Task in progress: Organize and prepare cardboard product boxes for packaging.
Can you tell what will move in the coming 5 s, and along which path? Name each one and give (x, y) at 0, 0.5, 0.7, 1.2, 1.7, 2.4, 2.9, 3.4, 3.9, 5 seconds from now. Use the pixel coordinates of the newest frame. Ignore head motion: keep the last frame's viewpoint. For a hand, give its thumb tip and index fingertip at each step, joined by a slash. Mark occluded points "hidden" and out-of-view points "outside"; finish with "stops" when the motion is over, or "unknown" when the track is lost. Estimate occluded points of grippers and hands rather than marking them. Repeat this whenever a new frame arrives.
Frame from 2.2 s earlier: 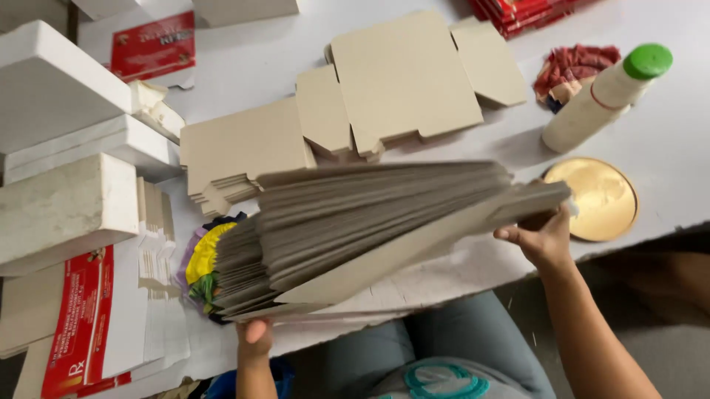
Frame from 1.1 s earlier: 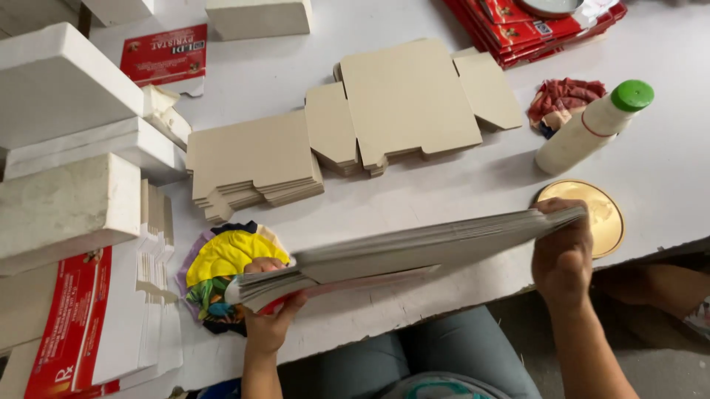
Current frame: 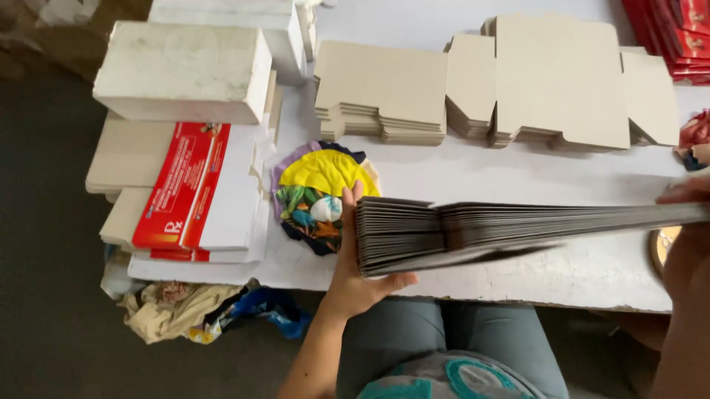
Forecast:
thick stack of folded red-and-white carton blanks: (499, 231) (502, 231) (510, 227) (507, 216) (467, 199) (460, 210) (464, 214) (456, 231) stops
batch of red-and-white carton blanks: hidden hidden hidden hidden hidden hidden hidden (469, 100) (473, 97) (509, 90)
left hand: (416, 272)/(350, 189) (419, 280)/(358, 202) (404, 275)/(371, 203) (364, 235)/(370, 205) (377, 180)/(364, 191) (410, 206)/(400, 180) (402, 197)/(396, 164) (289, 104)/(285, 98) (331, 52)/(306, 28) (480, 52)/(476, 62)

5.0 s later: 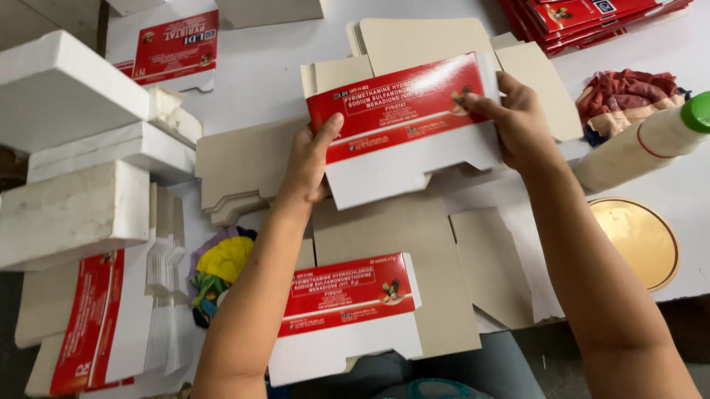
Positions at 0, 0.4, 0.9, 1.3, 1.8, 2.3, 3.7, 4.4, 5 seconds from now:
thick stack of folded red-and-white carton blanks: (383, 283) (383, 283) (343, 286) (476, 274) (281, 289) (311, 292) (470, 275) (493, 310) (295, 290)
batch of red-and-white carton blanks: (410, 116) (362, 257) (513, 266) (387, 268) (414, 274) (485, 275) (356, 293) (354, 296) (455, 289)
left hand: (336, 117)/(350, 116) (251, 293)/(284, 278) (283, 308)/(263, 273) (286, 316)/(278, 270) (293, 331)/(287, 278) (278, 314)/(220, 269) (280, 317)/(288, 286) (230, 344)/(290, 308) (300, 324)/(283, 287)
right hand: (467, 100)/(470, 80) (442, 239)/(411, 243) (474, 244)/(435, 228) (454, 267)/(424, 266) (486, 274)/(438, 256) (463, 266)/(417, 260) (427, 277)/(372, 281) (434, 278)/(378, 282) (457, 290)/(402, 274)

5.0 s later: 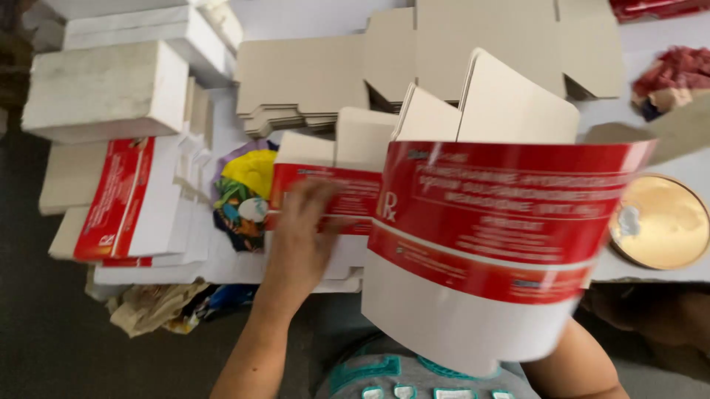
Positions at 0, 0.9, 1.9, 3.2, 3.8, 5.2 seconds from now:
thick stack of folded red-and-white carton blanks: (344, 183) (339, 191) (326, 197) (553, 205) (461, 194) (434, 208)
batch of red-and-white carton blanks: (494, 222) (486, 231) (482, 214) (463, 215) (354, 216) hidden
left hand: (341, 219)/(331, 178) (369, 234)/(360, 202) (323, 219)/(329, 195) (288, 205)/(265, 155) (283, 205)/(300, 197) (319, 207)/(313, 193)
right hand: (520, 199)/(464, 178) (500, 187)/(455, 181) (437, 188)/(396, 196) (537, 157)/(494, 165) (426, 195)/(367, 196) (468, 220)/(479, 178)

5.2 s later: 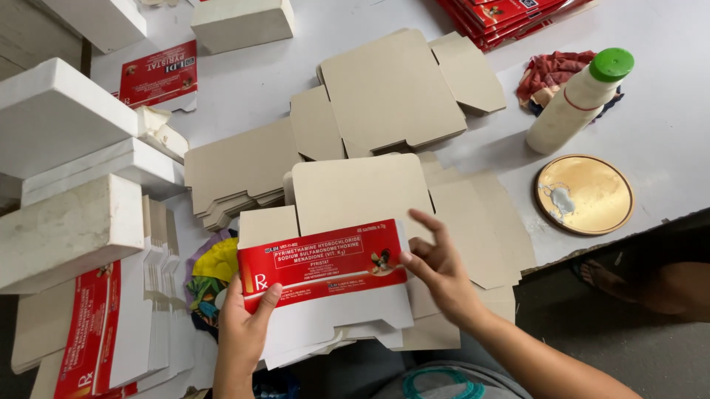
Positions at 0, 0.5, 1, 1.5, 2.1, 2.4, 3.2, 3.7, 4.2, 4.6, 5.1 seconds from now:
thick stack of folded red-and-white carton blanks: (372, 255) (376, 260) (378, 258) (378, 261) (374, 260) (380, 250) (404, 238) (399, 261) (413, 283) (402, 262) (409, 241)
left hand: (276, 283)/(272, 271) (282, 291)/(236, 265) (275, 280)/(258, 262) (275, 281)/(284, 279) (284, 315)/(274, 293) (287, 330)/(262, 295) (322, 353)/(312, 312) (322, 332)/(297, 295) (320, 350)/(302, 301) (305, 301)/(298, 292) (319, 323)/(307, 298)
right hand: (406, 257)/(409, 217) (458, 254)/(485, 214) (466, 218)/(497, 182) (459, 224)/(485, 194) (473, 227)/(501, 190) (500, 222)/(505, 198) (617, 251)/(556, 173) (578, 197)/(561, 200) (587, 214)/(554, 224) (567, 211)/(546, 228) (537, 230)/(553, 206)

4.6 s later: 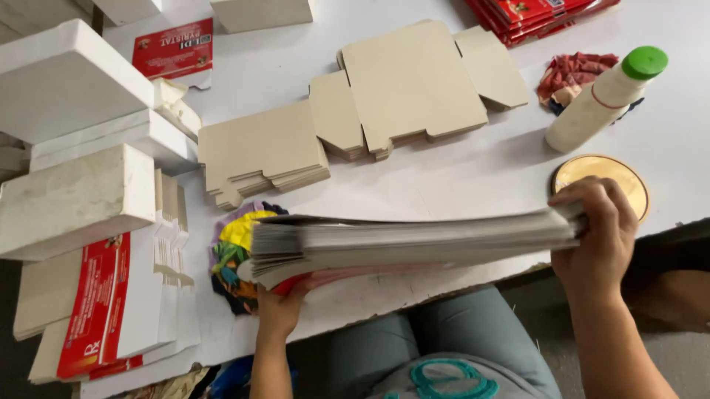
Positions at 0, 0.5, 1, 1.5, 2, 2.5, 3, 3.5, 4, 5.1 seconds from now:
thick stack of folded red-and-white carton blanks: (416, 244) (426, 222) (437, 222) (423, 249) (418, 253) (412, 239) (406, 232) (433, 235) (418, 218) (413, 246)
left hand: (313, 279)/(305, 270) (328, 301)/(316, 275) (333, 285)/(319, 267) (315, 308)/(307, 301) (309, 300)/(297, 284) (319, 294)/(289, 248) (328, 286)/(308, 264) (293, 304)/(292, 240) (335, 284)/(325, 264) (324, 306)/(292, 254)
right hand: (591, 198)/(568, 215) (559, 217)/(575, 194) (553, 225)/(564, 200) (632, 215)/(602, 196) (628, 203)/(603, 207) (519, 232)/(545, 166) (465, 242)/(506, 174) (489, 222)/(565, 178) (466, 254)/(538, 169) (481, 242)/(602, 195)

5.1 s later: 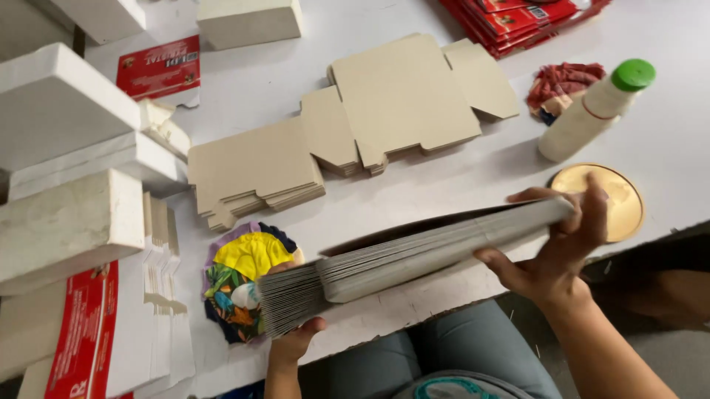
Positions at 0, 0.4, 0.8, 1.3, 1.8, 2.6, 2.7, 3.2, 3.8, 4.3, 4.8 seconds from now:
thick stack of folded red-and-white carton blanks: (410, 255) (410, 226) (408, 256) (405, 245) (394, 248) (389, 257) stops
batch of red-and-white carton blanks: hidden hidden hidden hidden hidden (365, 121) (365, 121) (359, 129) (392, 98) (376, 100) (355, 252)
left hand: (325, 322)/(290, 271) (280, 316)/(276, 261) (299, 280)/(297, 285) (325, 269)/(315, 250) (328, 273)/(316, 248) (207, 213)/(194, 206) (206, 211)/(195, 206) (214, 176)/(181, 164) (352, 103)/(335, 84) (329, 97)/(328, 101) (271, 264)/(291, 258)
right hand: (477, 247)/(588, 195) (459, 195)/(528, 112) (415, 210)/(442, 149) (424, 201)/(439, 145) (419, 198)/(426, 150) (461, 86)/(499, 71) (464, 101)/(506, 90) (470, 107)/(500, 109) (417, 78)/(421, 55) (418, 94)/(423, 76) (426, 207)/(390, 226)

